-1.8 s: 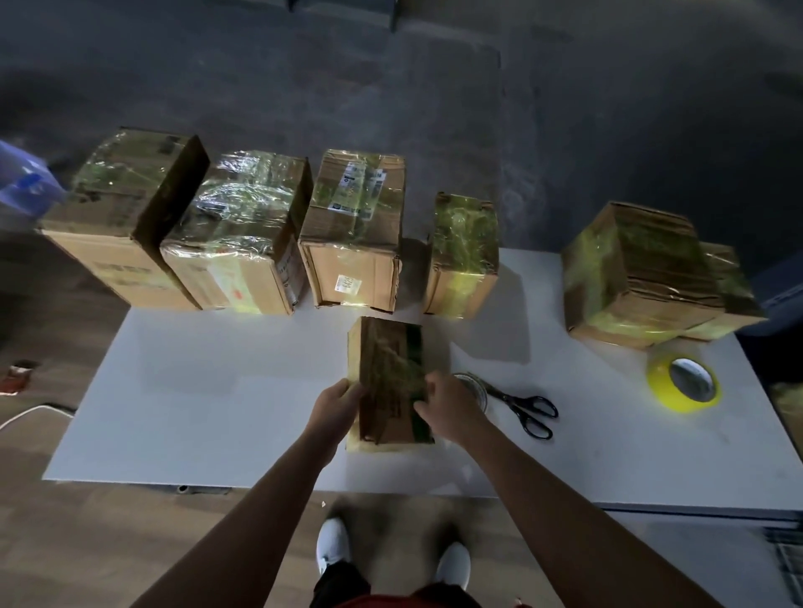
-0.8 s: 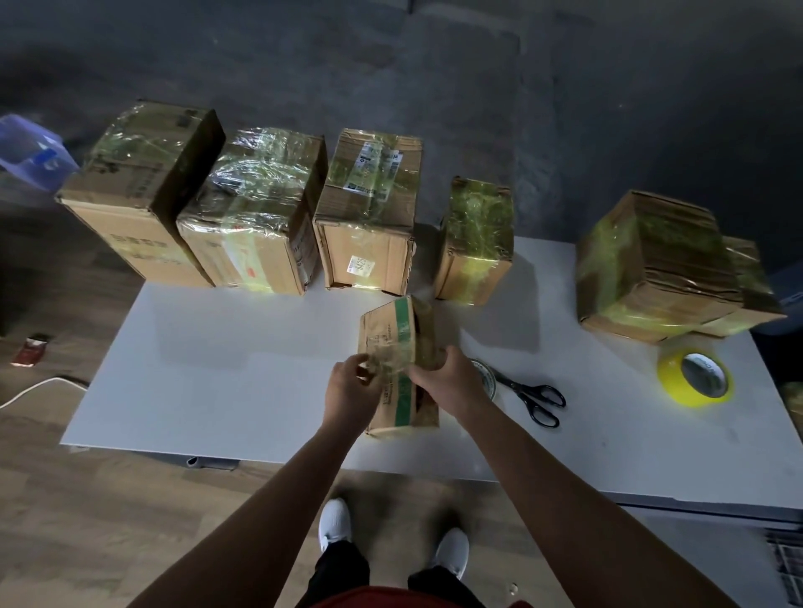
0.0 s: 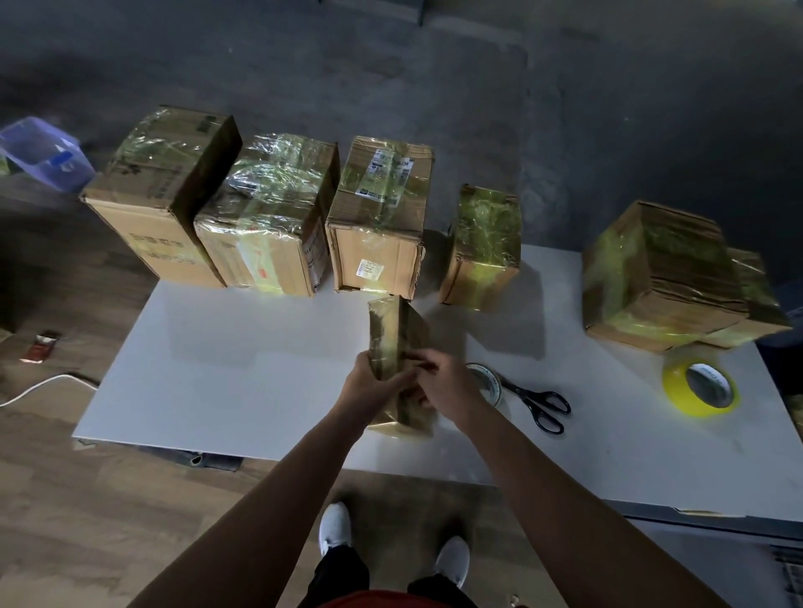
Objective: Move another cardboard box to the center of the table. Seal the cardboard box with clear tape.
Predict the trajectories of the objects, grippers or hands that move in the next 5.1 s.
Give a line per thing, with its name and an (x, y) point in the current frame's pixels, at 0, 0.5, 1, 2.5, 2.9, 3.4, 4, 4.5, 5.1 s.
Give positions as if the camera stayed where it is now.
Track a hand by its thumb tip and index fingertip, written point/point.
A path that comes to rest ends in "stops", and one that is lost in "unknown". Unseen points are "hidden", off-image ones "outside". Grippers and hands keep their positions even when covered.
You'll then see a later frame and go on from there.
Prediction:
small cardboard box with green stripe: (398, 364) (396, 367) (400, 375) (415, 374) stops
roll of clear tape: (481, 386) (481, 386) (481, 386) (479, 345) (457, 346) (446, 349) (448, 360) (433, 348) (456, 357)
left hand: (413, 364)/(385, 356) (379, 369)/(384, 372) (391, 376)/(375, 367) (422, 394)/(420, 360) (423, 350)/(434, 353) (455, 339)/(443, 362) (430, 322)/(436, 326) (400, 339)/(403, 348) (388, 343)/(394, 354)
right hand: (411, 364)/(404, 350) (408, 375)/(422, 370) (415, 374)/(424, 385) (498, 343)/(508, 335) (481, 360)/(480, 332) (450, 360)/(445, 319) (447, 331)/(444, 325) (460, 325)/(451, 343) (455, 336)/(480, 356)

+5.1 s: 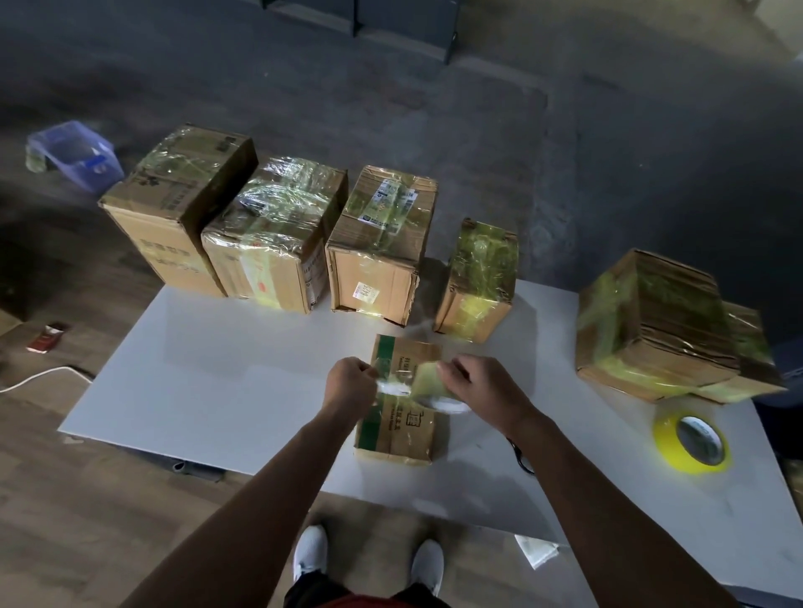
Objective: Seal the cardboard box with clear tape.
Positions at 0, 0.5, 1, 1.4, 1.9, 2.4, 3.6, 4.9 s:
small cardboard box with green stripe: (398, 400) (398, 400) (398, 400) (398, 400) (398, 400) (400, 401) (405, 400) (403, 382)
roll of clear tape: (439, 387) (435, 388) (418, 388) (418, 385) (418, 385) (416, 386) (459, 403) (462, 374)
left hand: (374, 367)/(379, 378) (381, 377)/(374, 386) (370, 382)/(365, 397) (370, 379)/(362, 397) (366, 382)/(368, 390) (376, 381)/(369, 391) (424, 430)/(419, 390) (424, 451)/(423, 407)
right hand: (439, 366)/(462, 389) (422, 368)/(449, 383) (406, 363)/(427, 382) (406, 364)/(427, 381) (409, 362)/(430, 379) (406, 362)/(427, 381) (446, 388)/(471, 400) (450, 353)/(485, 370)

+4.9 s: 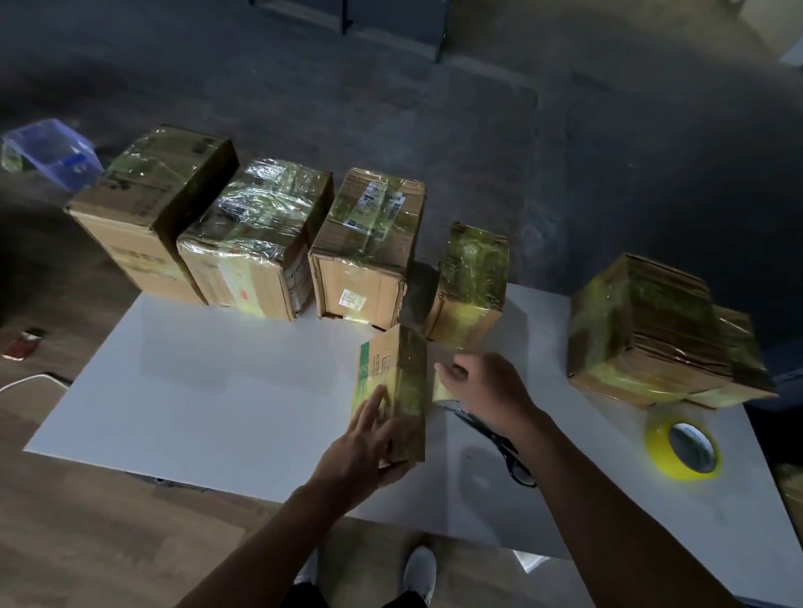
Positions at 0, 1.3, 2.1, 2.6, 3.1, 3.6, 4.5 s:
small cardboard box with green stripe: (390, 394) (372, 389) (368, 387) (391, 397) (389, 413) (392, 412) (397, 412)
roll of clear tape: (450, 386) (419, 390) (434, 396) (438, 399) (402, 400) (424, 405) (455, 408)
left hand: (412, 466)/(411, 420) (386, 478)/(373, 396) (388, 454)/(401, 382) (406, 465)/(410, 389) (373, 490)/(363, 412) (379, 481)/(378, 397) (405, 477)/(409, 400)
right hand: (439, 364)/(474, 382) (415, 370)/(441, 387) (425, 384)/(453, 397) (428, 385)/(456, 399) (391, 383)/(416, 397) (413, 384)/(439, 399) (442, 395)/(469, 407)

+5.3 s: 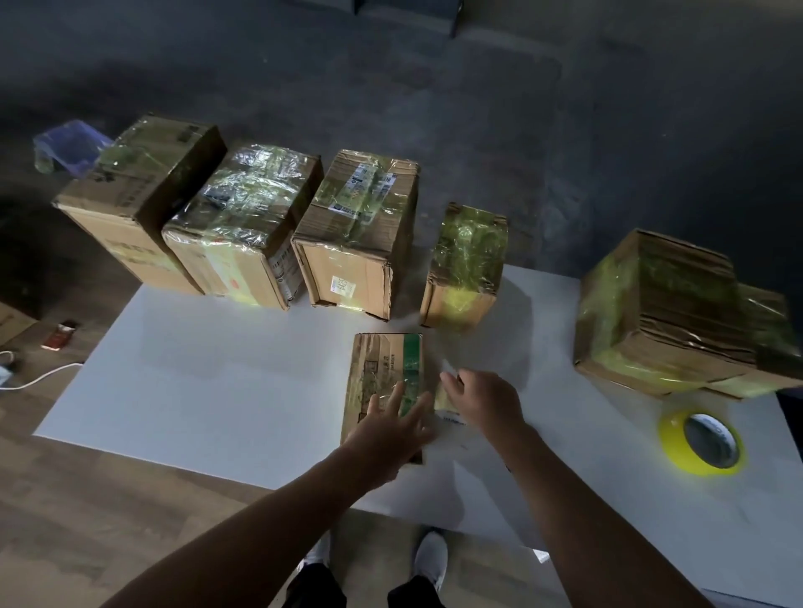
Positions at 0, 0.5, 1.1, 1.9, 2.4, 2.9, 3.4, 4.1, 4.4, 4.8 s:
small cardboard box with green stripe: (384, 396) (372, 384) (364, 389) (364, 393) (346, 393) (348, 393) (368, 401) stops
roll of clear tape: (450, 401) (416, 372) (398, 374) (410, 391) (391, 387) (399, 393) (384, 389) (368, 389) (412, 399) (411, 398)
left hand: (394, 463)/(433, 422) (375, 484)/(374, 424) (369, 470)/(362, 383) (387, 468)/(393, 377) (358, 470)/(371, 398) (364, 465)/(363, 390) (362, 495)/(346, 411) (348, 460)/(352, 386) (350, 455)/(351, 380) (387, 467)/(384, 375)
right hand: (446, 373)/(468, 398) (409, 343)/(441, 365) (390, 344)/(421, 365) (397, 366)/(415, 389) (389, 367)/(409, 388) (393, 366)/(421, 390) (377, 362)/(397, 385) (367, 371)/(381, 391) (403, 380)/(434, 393) (401, 376)/(426, 392)

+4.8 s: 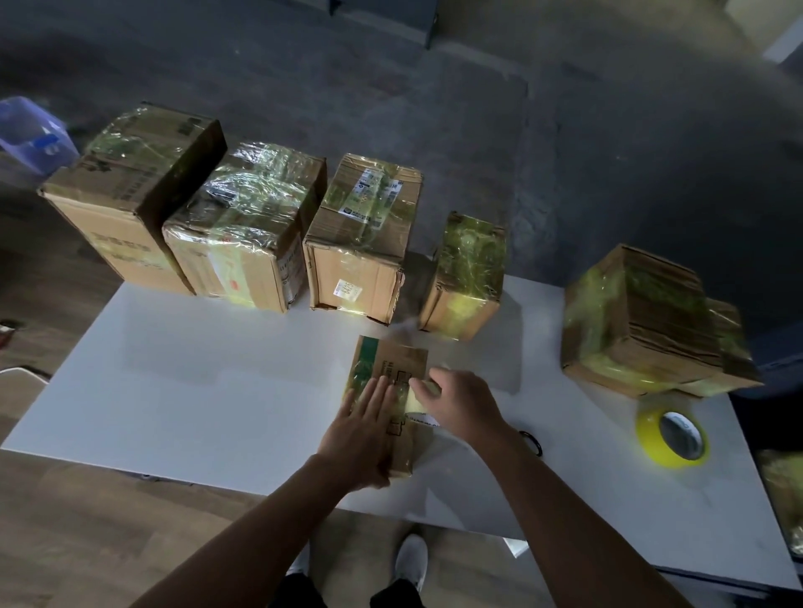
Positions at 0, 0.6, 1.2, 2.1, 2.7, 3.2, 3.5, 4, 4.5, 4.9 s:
small cardboard box with green stripe: (384, 405) (387, 407) (374, 393) stops
roll of clear tape: (425, 402) (443, 425) (440, 458) (428, 446) (439, 454) (423, 453) (426, 455) (430, 457) stops
black-handled scissors: (526, 443) (526, 443) (526, 443) (504, 434) (484, 403) (467, 412) (474, 404) (465, 401) (452, 402) (449, 402)
left hand: (397, 472)/(393, 380) (383, 471)/(396, 387) (377, 450)/(395, 390) (390, 441)/(407, 397) (429, 437)/(425, 431) (415, 442)/(407, 423) (417, 445)/(413, 425) (423, 451)/(421, 431) stops
right hand: (414, 381)/(441, 396) (435, 401)/(456, 421) (426, 426)/(445, 438) (514, 446)/(513, 424) (482, 417)/(474, 401) (460, 430)/(450, 406) (474, 415)/(463, 401) (461, 409)/(449, 397) (452, 408)/(442, 399) (452, 409)/(441, 400)

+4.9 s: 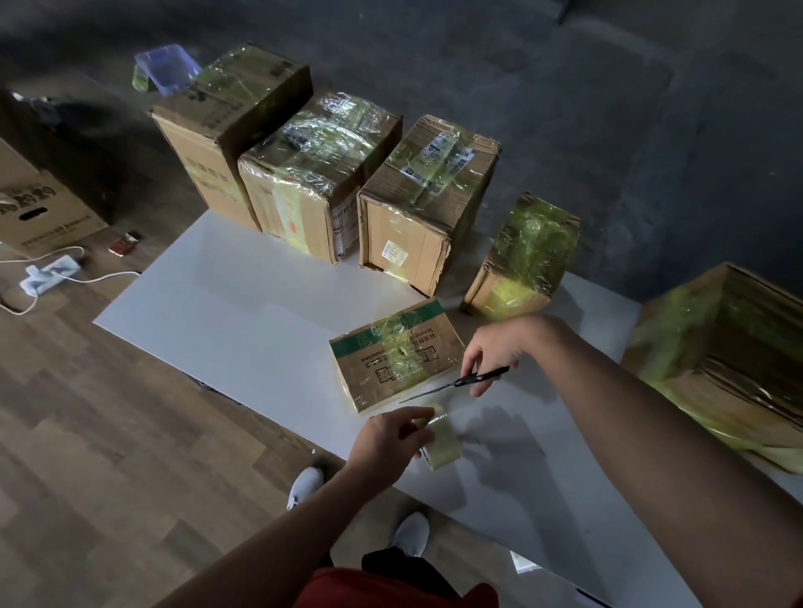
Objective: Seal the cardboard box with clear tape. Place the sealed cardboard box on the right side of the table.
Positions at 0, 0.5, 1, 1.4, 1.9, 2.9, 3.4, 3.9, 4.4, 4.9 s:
small cardboard box with green stripe: (397, 356) (397, 356) (397, 356) (397, 356) (397, 356) (397, 356) (397, 356) (402, 362) (391, 383) (395, 378)
roll of clear tape: (438, 439) (439, 440) (439, 441) (438, 443) (438, 447) (494, 441) (506, 424) (494, 395) stops
black-handled scissors: (460, 382) (463, 383) (462, 383) (462, 387) (463, 388) (544, 440) (539, 412) (553, 452) stops
left hand: (430, 432)/(434, 410) (430, 434)/(433, 411) (431, 433)/(434, 410) (428, 436)/(433, 410) (432, 436)/(439, 414) (505, 431)/(491, 406) (506, 419)/(495, 397) (404, 370)/(395, 317) (388, 369)/(353, 364) (412, 369)/(377, 367)
right hand: (468, 394)/(461, 383) (473, 394)/(465, 383) (471, 397)/(463, 385) (472, 400)/(463, 387) (472, 401)/(462, 389) (556, 465)/(568, 458) (545, 423)/(546, 418) (440, 379)/(443, 394) (398, 372)/(435, 393) (418, 362)/(443, 380)

